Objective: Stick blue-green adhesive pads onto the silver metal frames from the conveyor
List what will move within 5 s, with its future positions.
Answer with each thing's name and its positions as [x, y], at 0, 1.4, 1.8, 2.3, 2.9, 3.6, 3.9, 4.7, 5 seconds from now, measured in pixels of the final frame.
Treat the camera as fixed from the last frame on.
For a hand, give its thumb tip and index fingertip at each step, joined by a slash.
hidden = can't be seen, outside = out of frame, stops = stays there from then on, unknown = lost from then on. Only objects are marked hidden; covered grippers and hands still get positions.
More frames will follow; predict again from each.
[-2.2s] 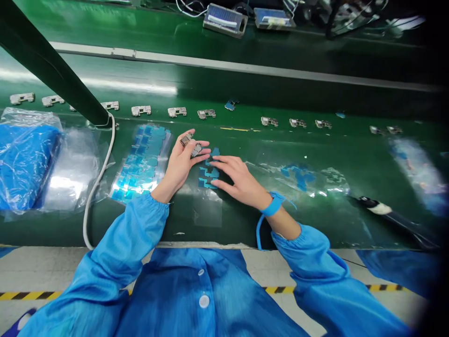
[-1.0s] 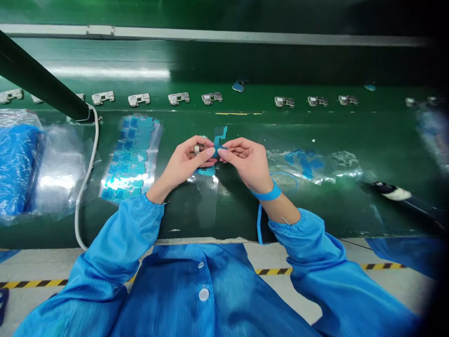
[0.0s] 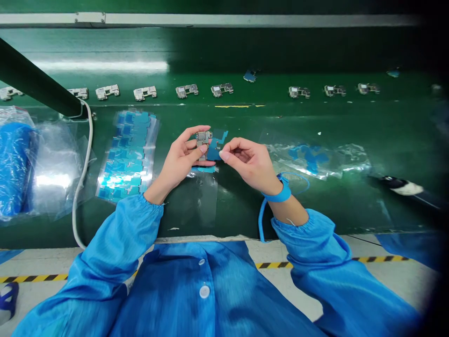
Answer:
silver metal frame: [203, 144] [207, 156] [207, 156] [207, 157] [207, 156] [208, 156] [209, 157] [211, 158] [220, 155]
blue-green adhesive pad: [216, 147] [206, 159] [205, 159] [205, 160] [206, 159] [206, 159] [208, 160] [211, 159] [220, 155]
left hand: [214, 144]/[209, 129] [208, 137]/[216, 137] [207, 137]/[217, 136] [206, 137]/[218, 137] [204, 136]/[218, 136] [205, 136]/[219, 136] [206, 136]/[219, 137] [213, 144]/[219, 137] [214, 147]/[217, 136]
right hand: [218, 155]/[223, 157] [213, 161]/[220, 164] stops

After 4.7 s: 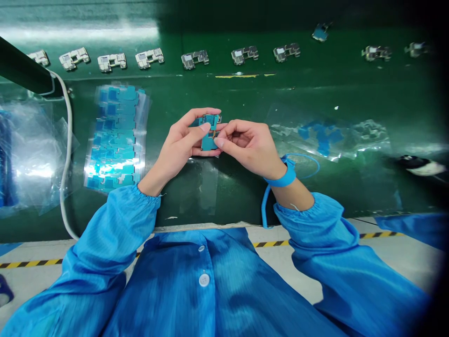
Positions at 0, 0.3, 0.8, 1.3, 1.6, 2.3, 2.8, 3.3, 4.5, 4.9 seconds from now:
silver metal frame: [210, 132] [214, 129] [223, 117] [228, 120] [222, 127] outside stops
blue-green adhesive pad: [209, 133] [213, 130] [222, 119] [226, 119] [219, 126] outside stops
silver metal frame: [195, 59] [195, 59] [195, 59] [195, 59] [195, 59] [219, 59] [194, 88] [193, 111] [186, 112] [187, 116]
blue-green adhesive pad: hidden hidden hidden hidden hidden [204, 123] [204, 123] [204, 123] [204, 123] [210, 115]
left hand: [212, 121]/[219, 113] [214, 125]/[218, 112] [212, 129]/[212, 97] [222, 134]/[212, 107] [219, 126]/[213, 123] [181, 104]/[180, 97] [199, 106]/[187, 95] [204, 111]/[203, 102] [190, 101]/[200, 106] [212, 119]/[202, 112]
right hand: [210, 145]/[221, 145] [210, 144]/[221, 146] [229, 123]/[226, 132] [215, 141]/[225, 146] [211, 146]/[220, 152] [216, 71]/[220, 53] [186, 84]/[194, 85] [206, 104]/[215, 116] [223, 144]/[218, 147] [213, 128]/[217, 125]

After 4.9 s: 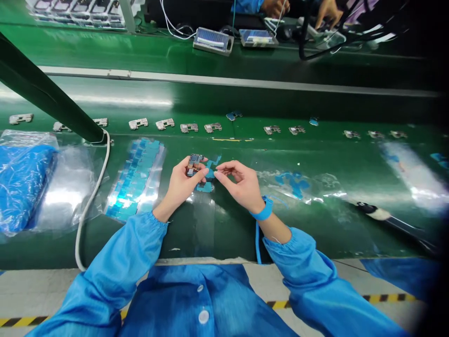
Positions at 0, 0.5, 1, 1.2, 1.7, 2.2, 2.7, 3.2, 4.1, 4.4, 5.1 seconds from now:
silver metal frame: [196, 165] [200, 167] [207, 169] [211, 169] [212, 167] [209, 177] [211, 170] [209, 172] [209, 175] stops
blue-green adhesive pad: [212, 167] [221, 163] [226, 160] [228, 158] [225, 163] [216, 171] [222, 163] [219, 168] [210, 175] stops
left hand: [213, 169]/[206, 163] [200, 159]/[204, 153] [214, 181]/[209, 152] [214, 179]/[212, 158] [214, 176]/[207, 157] [217, 172]/[207, 171] [217, 178]/[210, 158] [214, 177]/[213, 158] [203, 161]/[215, 161] stops
right hand: [214, 174]/[216, 173] [221, 170]/[225, 173] [227, 166]/[230, 168] [229, 165]/[231, 167] [225, 168]/[227, 171] [216, 174]/[218, 177] [223, 169]/[224, 173] [220, 174]/[224, 177] [213, 181]/[216, 184] [212, 182]/[217, 185] [211, 184]/[217, 184]

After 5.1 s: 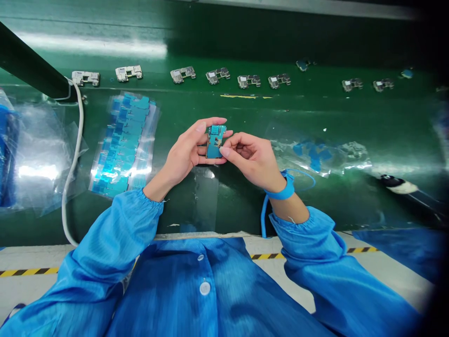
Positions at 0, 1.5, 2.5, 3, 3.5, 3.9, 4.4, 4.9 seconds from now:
silver metal frame: [215, 141] [216, 142] [216, 143] [216, 142] [215, 138] [210, 142] [219, 65] [233, 57]
blue-green adhesive pad: [215, 142] [215, 143] [215, 144] [215, 143] [213, 139] [209, 143] [218, 67] [231, 58]
silver metal frame: [182, 74] [182, 74] [182, 74] [182, 74] [182, 74] [182, 74] [217, 66] [239, 61]
left hand: [206, 119]/[225, 120] [209, 121]/[226, 122] [211, 125]/[227, 122] [220, 138]/[227, 123] [224, 146]/[223, 118] [224, 137]/[220, 119] [191, 114]/[187, 103] [190, 122]/[195, 118]
right hand: [217, 154]/[223, 154] [217, 155]/[225, 155] [217, 154]/[225, 155] [217, 152]/[224, 155] [236, 138]/[230, 144] [216, 149]/[220, 155] [221, 65]/[225, 86] [225, 80]/[236, 69]

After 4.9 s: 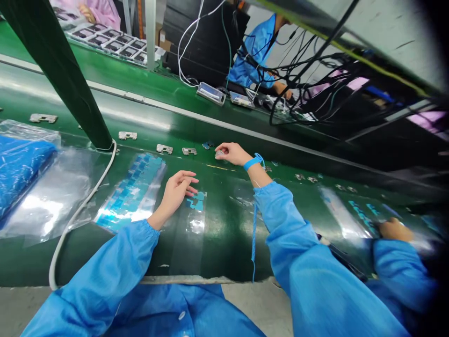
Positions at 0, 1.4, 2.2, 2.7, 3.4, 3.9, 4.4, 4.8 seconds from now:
silver metal frame: [220, 154] [188, 180] [201, 192] [203, 188] [194, 188] [205, 189] [208, 191] [209, 192]
blue-green adhesive pad: [196, 203] [196, 203] [200, 201] [222, 187] [224, 183] [219, 187] [212, 193] [210, 193]
clear plastic backing sheet: [190, 231] [190, 231] [204, 230] [212, 236] stops
left hand: [192, 178]/[194, 176] [193, 179]/[195, 176] [201, 190]/[203, 189] [215, 192]/[208, 191] [196, 183]/[194, 180] [206, 185]/[205, 181] [208, 184]/[208, 183] [208, 184]/[209, 183]
right hand: [212, 158]/[218, 154] [195, 207]/[192, 196] [202, 206]/[201, 208] [211, 195]/[214, 196] [222, 187]/[220, 192] [216, 194]/[216, 197] [211, 198]/[211, 202] [209, 199]/[211, 202]

